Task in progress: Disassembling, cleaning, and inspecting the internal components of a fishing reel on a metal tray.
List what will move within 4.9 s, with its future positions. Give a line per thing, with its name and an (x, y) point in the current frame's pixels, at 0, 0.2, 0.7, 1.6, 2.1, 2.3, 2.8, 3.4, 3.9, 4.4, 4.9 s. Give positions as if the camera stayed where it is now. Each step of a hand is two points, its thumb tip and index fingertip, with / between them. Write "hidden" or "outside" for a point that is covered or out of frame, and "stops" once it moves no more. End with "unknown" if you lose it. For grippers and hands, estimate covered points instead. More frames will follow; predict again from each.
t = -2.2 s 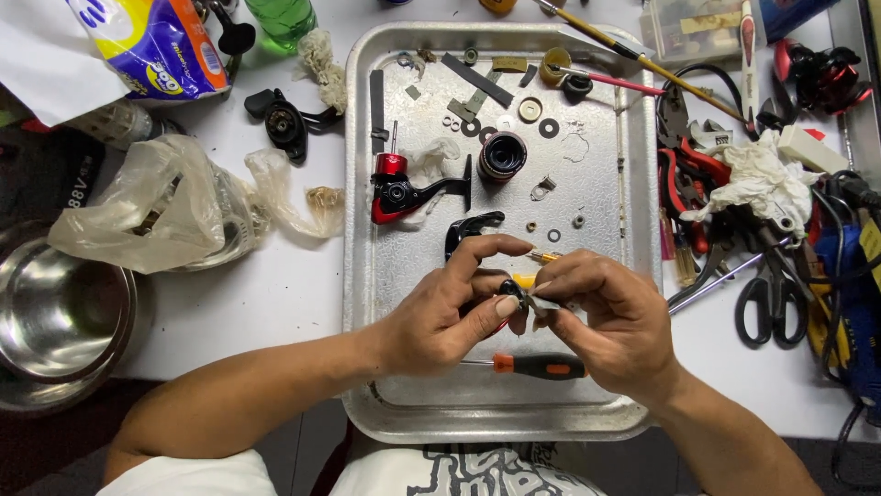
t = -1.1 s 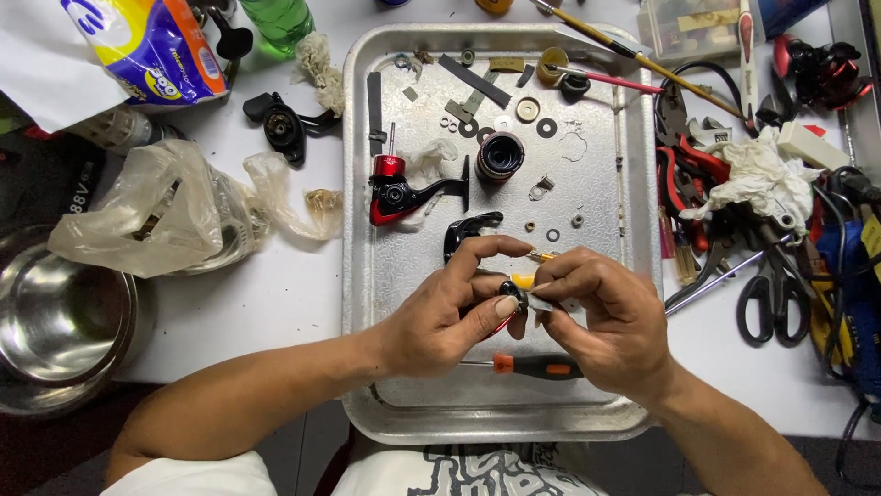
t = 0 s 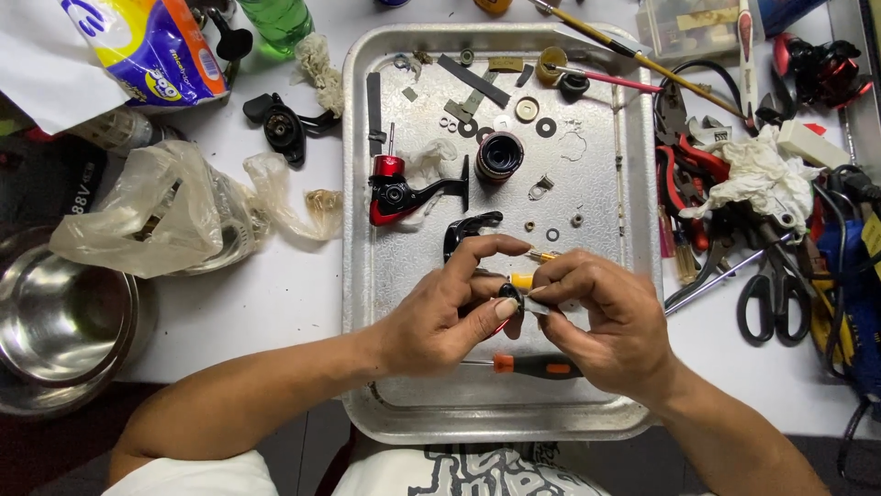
small folded piece of gray sandpaper: (537, 306) (535, 305) (536, 306) (536, 307) (535, 306) (535, 307) (536, 305) (539, 307) (537, 306) (563, 281) (564, 278)
right hand: (538, 307)/(537, 296) (535, 307)/(534, 296) (537, 306)/(536, 297) (540, 310)/(538, 299) (540, 309)/(538, 298) (537, 309)/(538, 301) (539, 307)/(538, 299) (538, 309)/(538, 301) (540, 310)/(539, 302) (564, 286)/(568, 274) (570, 278)/(553, 260)

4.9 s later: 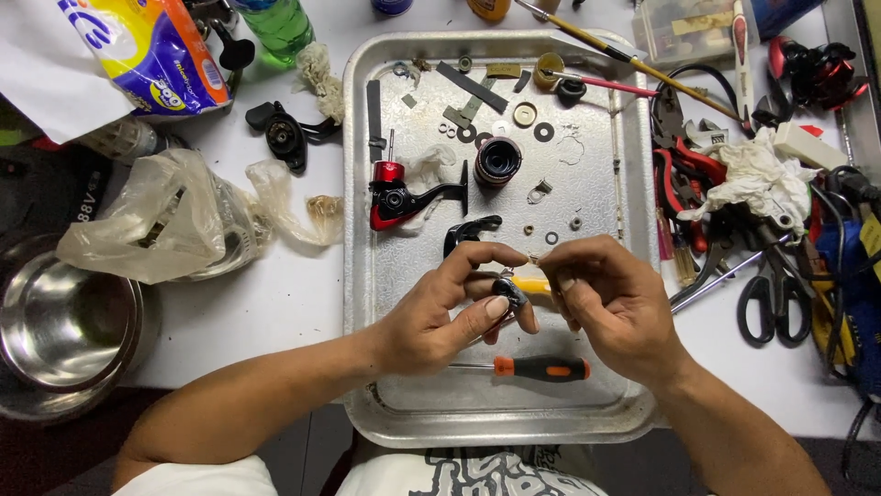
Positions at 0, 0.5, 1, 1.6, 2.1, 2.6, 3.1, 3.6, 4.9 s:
red bail wire with black bail arm: (508, 298) (511, 304) (512, 308) (511, 299) (513, 314) (512, 319) (512, 311) (520, 323) (511, 327)
small folded piece of gray sandpaper: (562, 280) (537, 295) (533, 309) (555, 294) (562, 302) (550, 288) (539, 317) (536, 290) (526, 327)
left hand: (500, 307)/(527, 261) (508, 311)/(530, 264) (507, 312)/(537, 264) (500, 305)/(525, 254) (506, 322)/(536, 260) (500, 322)/(534, 252) (506, 317)/(533, 248) (511, 328)/(541, 257) (507, 324)/(544, 271)
right hand: (567, 280)/(550, 262) (527, 292)/(526, 313) (518, 323)/(533, 330) (539, 295)/(548, 304) (528, 314)/(546, 305) (550, 300)/(543, 275) (534, 323)/(539, 317) (531, 303)/(544, 305) (523, 333)/(535, 330)

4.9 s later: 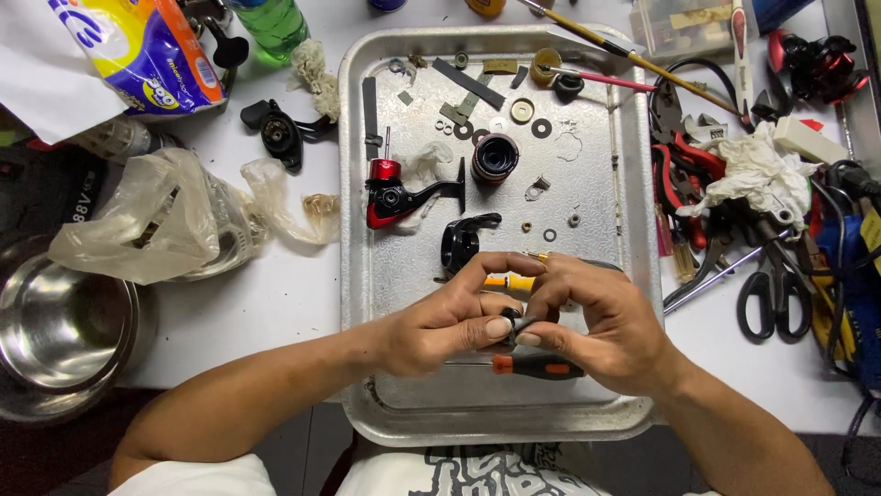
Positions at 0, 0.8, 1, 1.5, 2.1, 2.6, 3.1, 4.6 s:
red bail wire with black bail arm: (508, 325) (513, 300) (513, 303) (512, 316) (494, 310) (452, 228) (391, 163) (461, 266)
small folded piece of gray sandpaper: (523, 325) (525, 292) (525, 297) (532, 312) (550, 325) (573, 322) stops
crumpled white tissue: (753, 176) (753, 176) (753, 176) (753, 176) (753, 176) (753, 176) (753, 176) (472, 268)
left hand: (505, 322)/(541, 268) (510, 319)/(525, 232) (511, 324)/(528, 235) (502, 341)/(526, 234) (500, 322)/(537, 261) (453, 240)/(461, 172) (392, 173)/(377, 108) (473, 284)/(469, 216)
right hand: (520, 331)/(532, 328) (527, 301)/(545, 308) (524, 309)/(541, 315) (539, 323)/(550, 316) (577, 330)/(581, 305) (598, 232)/(615, 233) (613, 199)/(617, 203) (488, 250)/(498, 278)

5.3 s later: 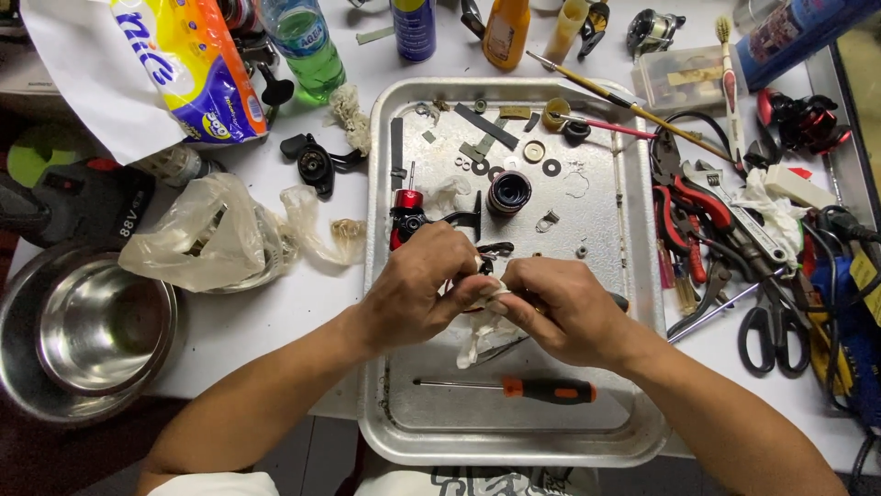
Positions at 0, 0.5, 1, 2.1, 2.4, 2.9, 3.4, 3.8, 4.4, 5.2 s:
red bail wire with black bail arm: (475, 280) (469, 292) (488, 276) (484, 282) (480, 281) (487, 300) (482, 293) (477, 304) (491, 332) (502, 271)
crumpled white tissue: (489, 320) (496, 314) (518, 292) (500, 291) (511, 281) (502, 312) (496, 291) (494, 330) (528, 318) (503, 344)
left hand: (490, 281)/(470, 286) (481, 274)/(475, 235) (473, 282)/(477, 277) (467, 250)/(472, 266) (464, 249)/(471, 263) (482, 276)/(488, 285) (475, 273)/(464, 271) (484, 288)/(473, 282) (484, 326)/(471, 315) (474, 325)/(441, 268)
right hand: (494, 296)/(508, 304) (500, 287)/(504, 299) (533, 254)/(508, 271) (519, 297)/(506, 295) (536, 289)/(526, 296) (511, 295)/(508, 328) (524, 302)/(496, 266) (493, 337)/(505, 337) (552, 311)/(497, 294) (525, 343)/(506, 325)

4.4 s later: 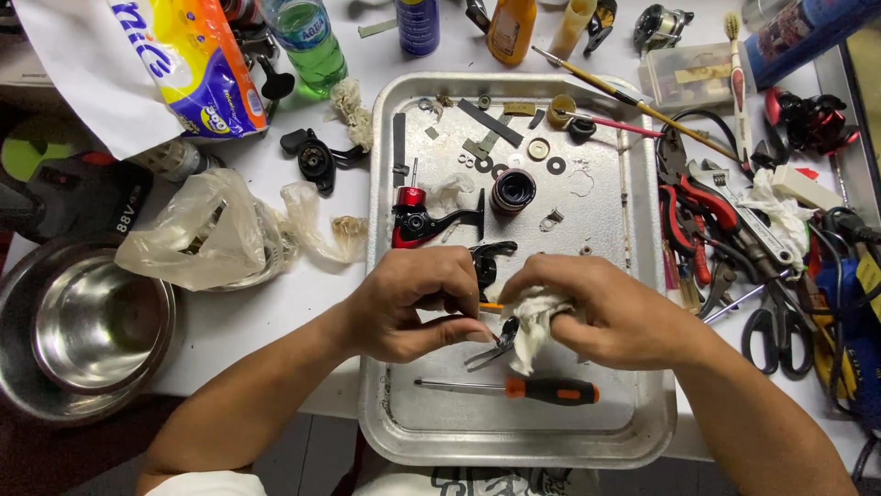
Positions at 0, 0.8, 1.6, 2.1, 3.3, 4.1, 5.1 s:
red bail wire with black bail arm: (496, 335) (508, 272) (544, 264) (566, 311) (571, 306) (567, 303) (554, 281)
crumpled white tissue: (534, 321) (508, 348) (548, 322) (550, 327) (550, 328) (557, 354) (555, 346)
left hand: (490, 329)/(477, 318) (480, 328)/(447, 270) (508, 306)/(509, 300) (499, 318)/(507, 316) (507, 314)/(511, 310) (508, 321)/(516, 317) (506, 306)/(508, 303)
right hand: (558, 313)/(502, 295) (531, 346)/(511, 327) (550, 309)/(523, 318) (529, 324)/(525, 339) (521, 327)/(538, 347) (515, 331)/(541, 361) (511, 314)/(519, 351)

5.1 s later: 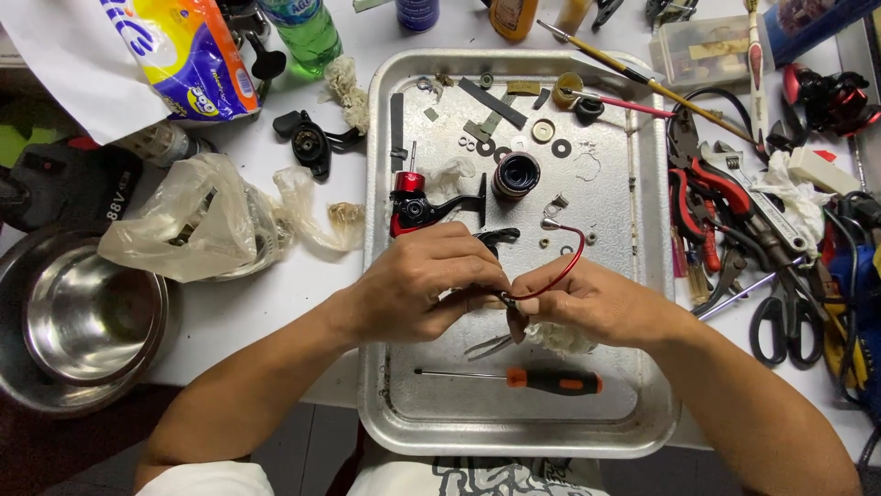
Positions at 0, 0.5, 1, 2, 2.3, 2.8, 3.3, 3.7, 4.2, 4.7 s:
red bail wire with black bail arm: (557, 270) (557, 269) (556, 268) (556, 267) (553, 265) (553, 266) (536, 240) (546, 247) (551, 247) (541, 240)
crumpled white tissue: (557, 338) (558, 336) (559, 337) (561, 333) (557, 332) (557, 330) (545, 286) (519, 282) (515, 279) (508, 277)
left hand: (507, 297)/(509, 293) (505, 297)/(506, 291) (508, 295)/(509, 289) (508, 297)/(509, 290) (509, 293)/(507, 288) (509, 296)/(507, 290) (503, 284)/(502, 275) (500, 277)/(503, 268) stops
right hand: (512, 305)/(520, 342) (514, 301)/(513, 337) (516, 303)/(509, 336) (520, 300)/(531, 330) (526, 304)/(536, 328) (528, 300)/(543, 325) (533, 273)/(526, 258) (518, 286)/(522, 292) (509, 289)/(514, 284) (513, 276)/(516, 279)

